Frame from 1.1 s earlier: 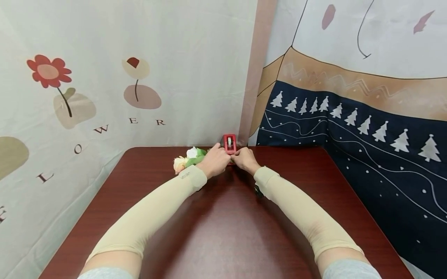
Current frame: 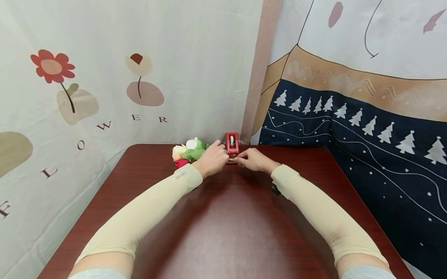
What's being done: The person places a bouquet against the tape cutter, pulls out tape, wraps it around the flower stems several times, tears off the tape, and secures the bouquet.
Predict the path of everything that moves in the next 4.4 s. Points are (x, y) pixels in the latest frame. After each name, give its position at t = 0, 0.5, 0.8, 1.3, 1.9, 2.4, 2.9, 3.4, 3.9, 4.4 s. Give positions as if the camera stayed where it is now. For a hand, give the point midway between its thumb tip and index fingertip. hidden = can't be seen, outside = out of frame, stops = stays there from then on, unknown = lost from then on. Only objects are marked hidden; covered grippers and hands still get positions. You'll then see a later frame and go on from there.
bouquet of roses: (200, 153) (202, 148) (208, 139) (217, 128) (217, 126) (215, 130) (213, 131) (213, 131) (212, 133) (215, 126)
left hand: (216, 161) (216, 159) (222, 154) (227, 158) (228, 152) (228, 154) (229, 154) (229, 154) (230, 154) (225, 153)
right hand: (230, 163) (228, 167) (230, 163) (232, 157) (232, 157) (230, 156) (229, 156) (229, 156) (228, 157) (228, 153)

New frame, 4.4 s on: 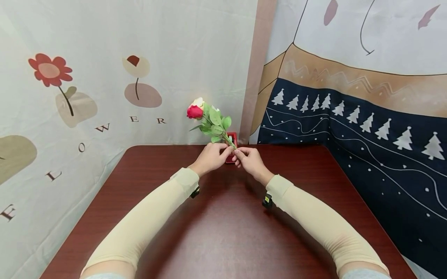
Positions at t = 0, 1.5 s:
bouquet of roses: (213, 126) (192, 140)
left hand: (223, 152) (190, 164)
right hand: (227, 152) (229, 164)

